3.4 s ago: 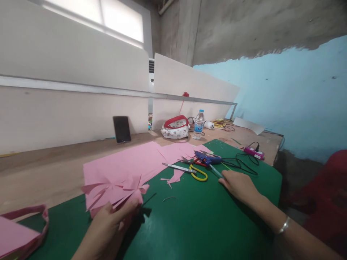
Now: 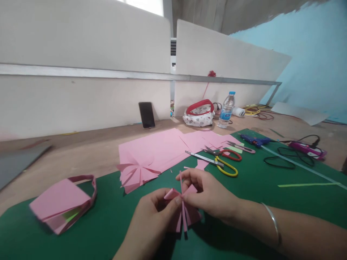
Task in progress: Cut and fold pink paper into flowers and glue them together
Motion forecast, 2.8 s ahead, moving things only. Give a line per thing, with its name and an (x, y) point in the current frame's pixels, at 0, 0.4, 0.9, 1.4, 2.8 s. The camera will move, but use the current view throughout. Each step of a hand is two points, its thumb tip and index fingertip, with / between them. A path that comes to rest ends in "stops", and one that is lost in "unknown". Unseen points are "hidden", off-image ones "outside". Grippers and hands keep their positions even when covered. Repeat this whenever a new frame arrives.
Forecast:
pink folded paper flower: (183, 204) (183, 206) (173, 196) (168, 193) (174, 210)
left hand: (186, 196)/(181, 209) (186, 197)/(180, 210) (176, 186)/(173, 191) (173, 187)/(172, 188) (179, 193)/(178, 210)
right hand: (187, 201)/(177, 182) (185, 201)/(176, 184) (196, 183)/(190, 188) (188, 200)/(179, 203) (189, 195)/(179, 209)

